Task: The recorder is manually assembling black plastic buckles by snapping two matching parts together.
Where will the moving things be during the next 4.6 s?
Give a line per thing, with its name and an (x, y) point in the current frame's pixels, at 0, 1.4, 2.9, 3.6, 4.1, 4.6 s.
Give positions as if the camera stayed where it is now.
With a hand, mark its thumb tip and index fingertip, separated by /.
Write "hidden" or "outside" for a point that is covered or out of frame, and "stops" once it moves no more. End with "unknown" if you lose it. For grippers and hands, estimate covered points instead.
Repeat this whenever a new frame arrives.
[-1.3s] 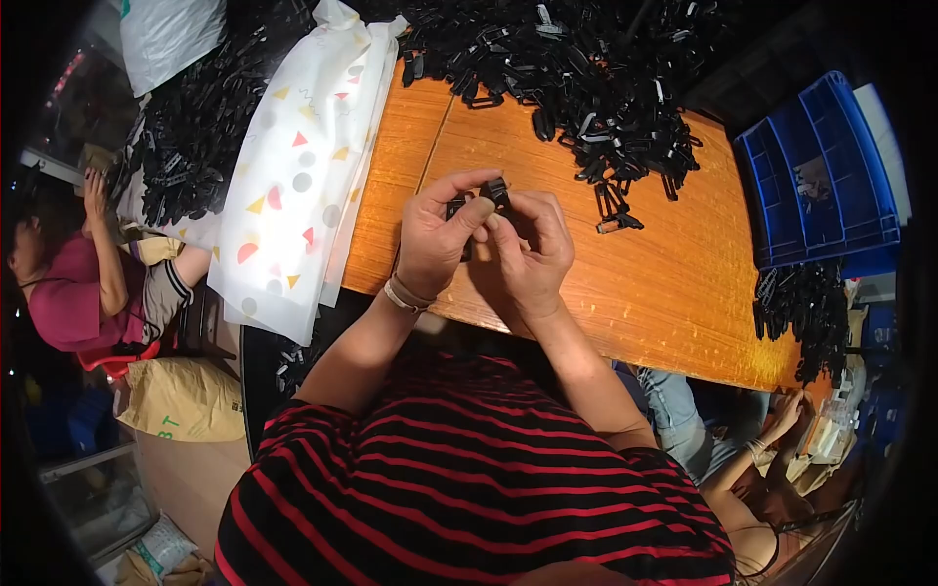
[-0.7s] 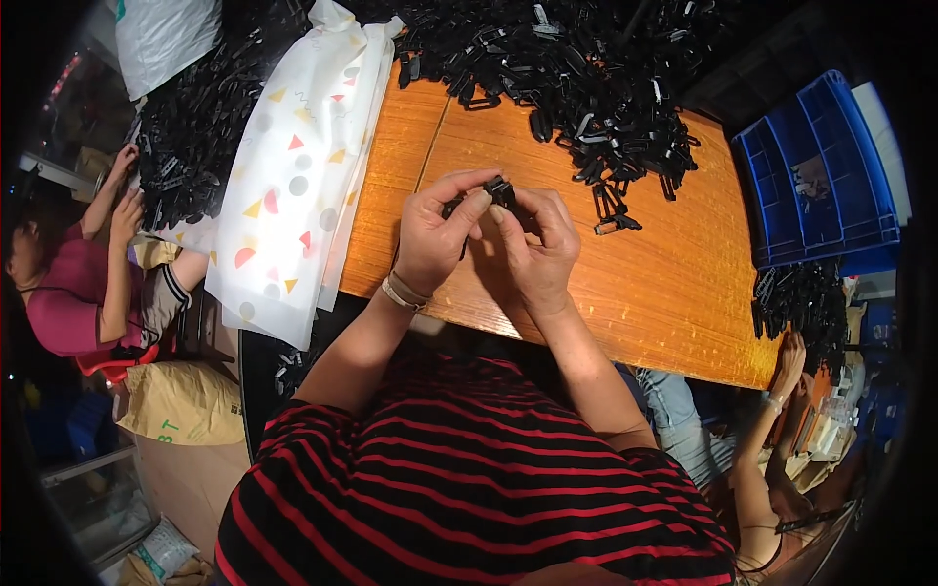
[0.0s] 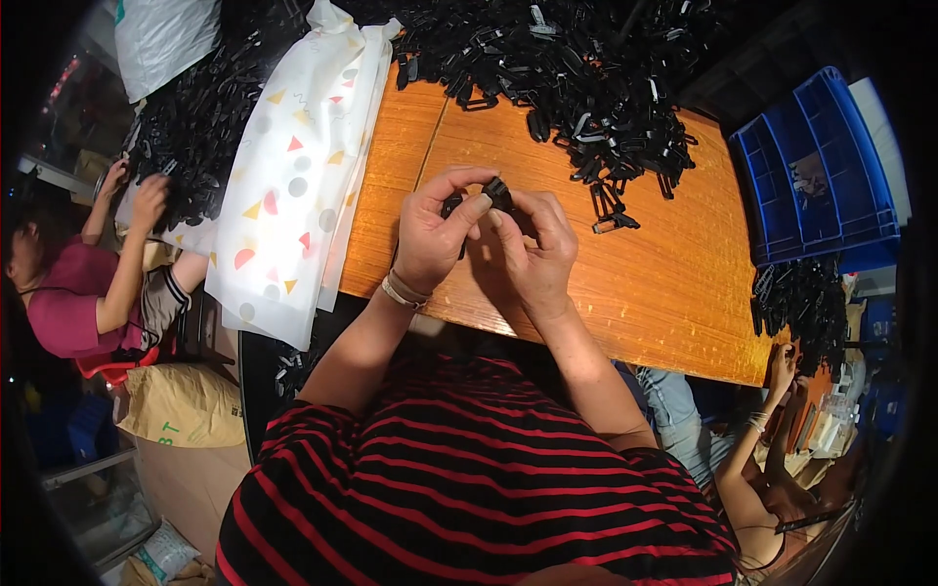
bunch of black buckle parts: hidden hidden (404, 58) (438, 49) outside outside
left hand: (486, 199)/(491, 176) (365, 390)/(359, 385) (391, 64)/(384, 49) (451, 61)/(434, 45) outside outside
right hand: (496, 210)/(507, 193) (609, 225)/(622, 203) (583, 195)/(589, 182) (582, 196)/(587, 184) (588, 204)/(592, 193) (585, 205)/(589, 191)

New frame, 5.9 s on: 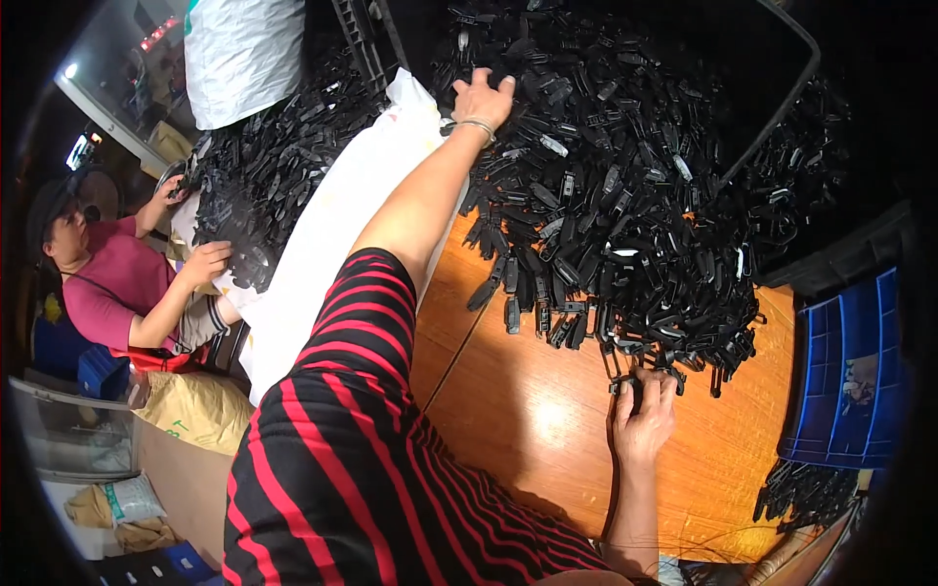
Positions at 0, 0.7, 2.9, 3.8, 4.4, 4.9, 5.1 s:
bunch of black buckle parts: (495, 81) (504, 104) hidden hidden hidden hidden hidden
black buckle frame: hidden hidden (601, 384) (587, 415) (561, 410) (545, 423) hidden
black buckle cover: hidden hidden (519, 365) (538, 378) (541, 400) (537, 409) (523, 425)
left hand: (512, 79)/(485, 69) (516, 90)/(505, 73) (508, 353)/(517, 333) (530, 382)/(537, 368) (534, 406)/(545, 386) (528, 421)/(543, 400) (523, 422)/(532, 423)
right hand: (630, 384)/(641, 371) (632, 380)/(641, 366) (613, 389)/(614, 379) (579, 419)/(588, 412) (557, 424)/(574, 413) (534, 429)/(550, 423) (508, 438)/(540, 424)

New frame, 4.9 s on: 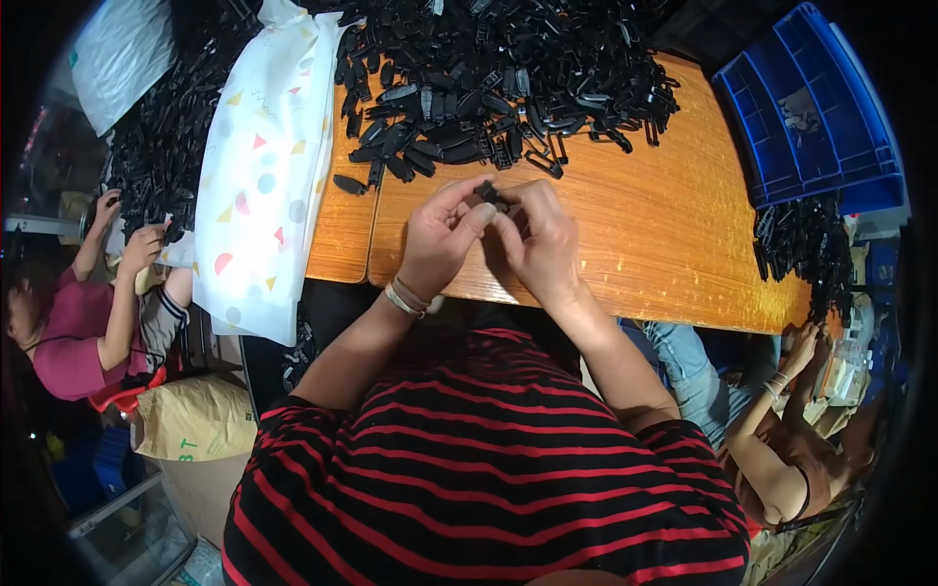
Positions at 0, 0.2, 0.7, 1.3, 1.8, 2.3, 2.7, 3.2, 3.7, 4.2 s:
black buckle cover: (488, 192) (480, 209) hidden hidden hidden hidden hidden hidden hidden hidden
black buckle frame: (544, 163) (544, 163) (544, 163) (538, 170) (495, 178) (497, 174) (494, 185) hidden hidden hidden
black buckle cover: hidden hidden hidden (475, 180) (479, 199) (474, 170) (477, 176) (473, 221) hidden hidden
black buckle frame: hidden hidden hidden (548, 153) (548, 153) (548, 153) (548, 153) (548, 153) (543, 161) (517, 192)
left hand: (484, 207)/(490, 184) (478, 205)/(489, 207) (453, 177)/(454, 186) (472, 183)/(478, 160) (472, 194)/(484, 172) (468, 185)/(472, 161) (472, 191)/(477, 169) (463, 199)/(478, 215) (313, 339)/(301, 327) (348, 191)/(349, 173)
right hand: (495, 214)/(506, 198) (473, 234)/(496, 200) (505, 212)/(517, 189) (536, 178)/(549, 173) (494, 187)/(501, 176) (497, 192)/(504, 171) (493, 197)/(499, 180) (450, 239)/(473, 198) (556, 171)/(546, 153) (537, 198)/(533, 181)

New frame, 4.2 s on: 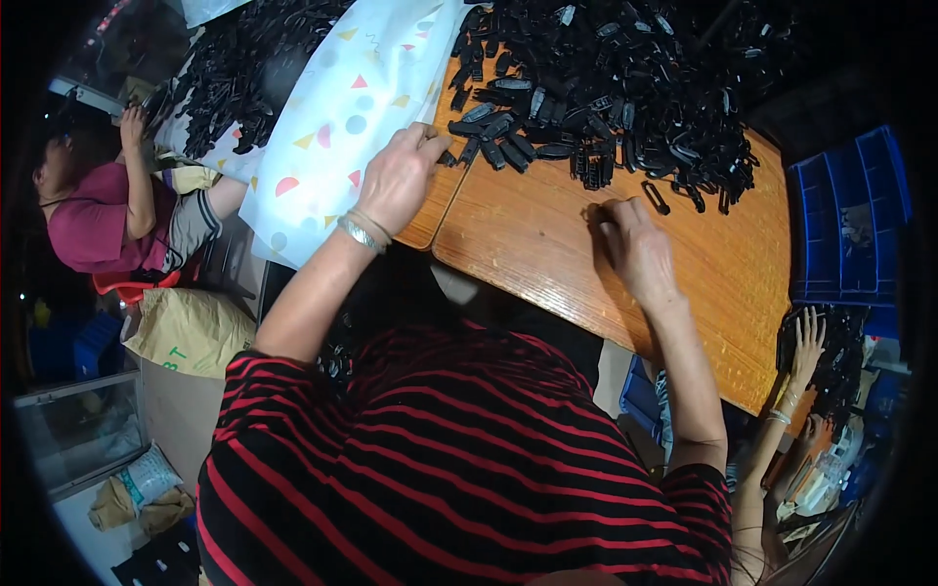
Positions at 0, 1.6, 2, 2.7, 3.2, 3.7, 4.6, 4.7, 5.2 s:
black buckle frame: (601, 214) (556, 215) hidden hidden hidden hidden hidden hidden hidden
black buckle cover: (444, 155) (540, 205) hidden hidden hidden hidden hidden hidden hidden
black buckle frame: (655, 196) (655, 196) (655, 196) (622, 207) (587, 219) (590, 216) (561, 211) hidden hidden
black buckle cover: hidden hidden hidden (474, 155) (507, 180) (513, 182) (537, 208) (539, 220) hidden
left hand: (438, 158)/(445, 141) (539, 218)/(545, 198) (534, 209)/(542, 229) (480, 162)/(463, 153) (512, 185)/(498, 173) (516, 188)/(514, 175) (536, 215)/(547, 206) (536, 215)/(547, 219) (528, 202)/(520, 204)
right hand: (610, 226)/(611, 209) (546, 227)/(556, 208) (511, 241)/(540, 205) (623, 216)/(632, 208) (587, 225)/(588, 218) (585, 226)/(592, 212) (537, 227)/(562, 201) (526, 235)/(556, 203) (585, 206)/(588, 190)

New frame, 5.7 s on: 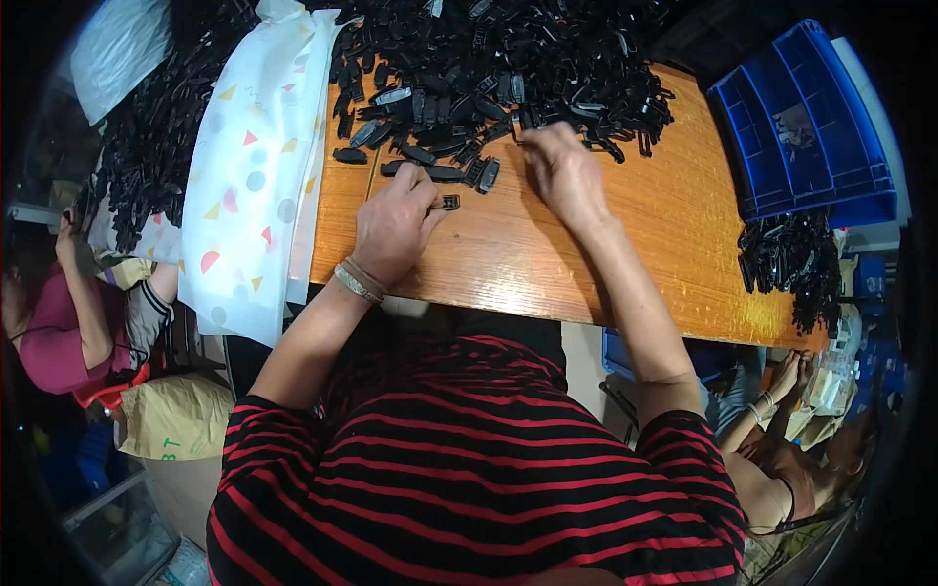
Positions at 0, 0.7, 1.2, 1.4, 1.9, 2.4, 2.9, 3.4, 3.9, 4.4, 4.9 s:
black buckle frame: hidden (550, 156) (525, 215) (534, 218) (484, 208) (476, 218) hidden hidden hidden hidden hidden
black buckle frame: hidden (500, 278) (500, 278) (500, 278) (500, 278) (500, 278) (500, 278) (505, 288) (507, 272) (489, 239) (484, 202)
black buckle cover: hidden hidden (440, 174) (440, 174) (440, 174) (440, 174) (440, 174) (440, 174) (445, 166) (450, 190) (465, 196)
left hand: (441, 210)/(437, 198) (457, 226)/(456, 209) (455, 205)/(457, 189) (459, 211)/(461, 193) (461, 217)/(464, 191) (463, 223)/(465, 198) (404, 261)/(424, 284) (339, 357)/(322, 353) (443, 178)/(442, 164) (442, 198)/(429, 187) (460, 208)/(463, 183)
right hand: (534, 155)/(524, 136) (538, 165)/(550, 157) (519, 219)/(526, 202) (525, 222)/(532, 203) (484, 222)/(488, 197) (472, 231)/(485, 210) (412, 303)/(428, 267) (526, 286)/(505, 272) (528, 281)/(522, 265) (499, 251)/(501, 228) (485, 216)/(490, 196)

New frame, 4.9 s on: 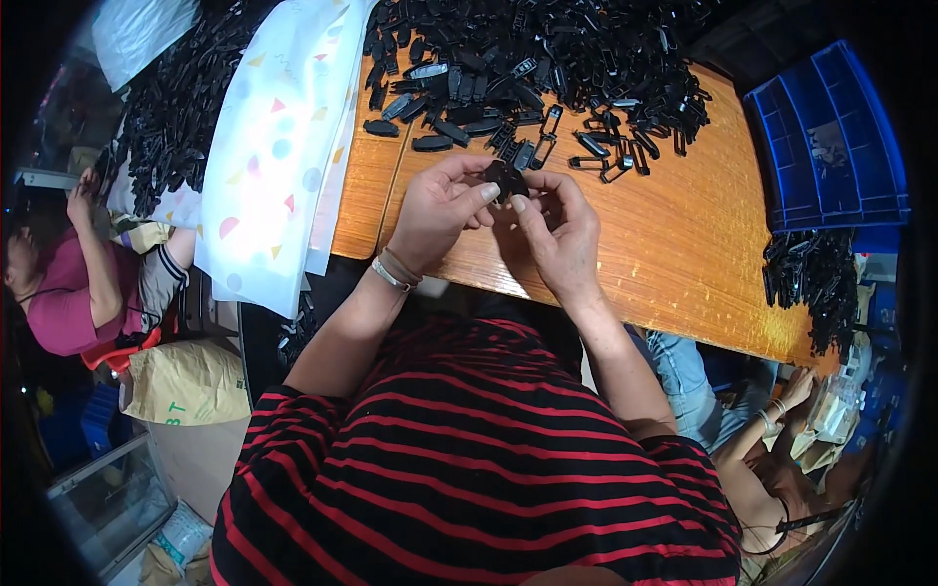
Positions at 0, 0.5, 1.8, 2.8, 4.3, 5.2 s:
black buckle frame: (517, 185) (503, 202) hidden hidden hidden hidden
black buckle cover: (498, 177) (490, 190) hidden (475, 194) hidden hidden
black buckle frame: hidden hidden (571, 174) (532, 191) hidden hidden
black buckle cover: (523, 154) (523, 154) (523, 154) (523, 154) (523, 154) (541, 176)
black buckle frame: hidden (588, 161) (588, 161) (588, 161) (582, 161) (568, 204)
left hand: (492, 189)/(495, 165) (490, 201)/(502, 186) (494, 178)/(493, 167) (513, 195)/(519, 176) (305, 325)/(295, 323) (523, 165)/(529, 159)
right hand: (516, 199)/(523, 180) (494, 216)/(511, 191) (561, 186)/(562, 155) (530, 207)/(532, 183) (588, 175)/(580, 154) (577, 214)/(582, 197)

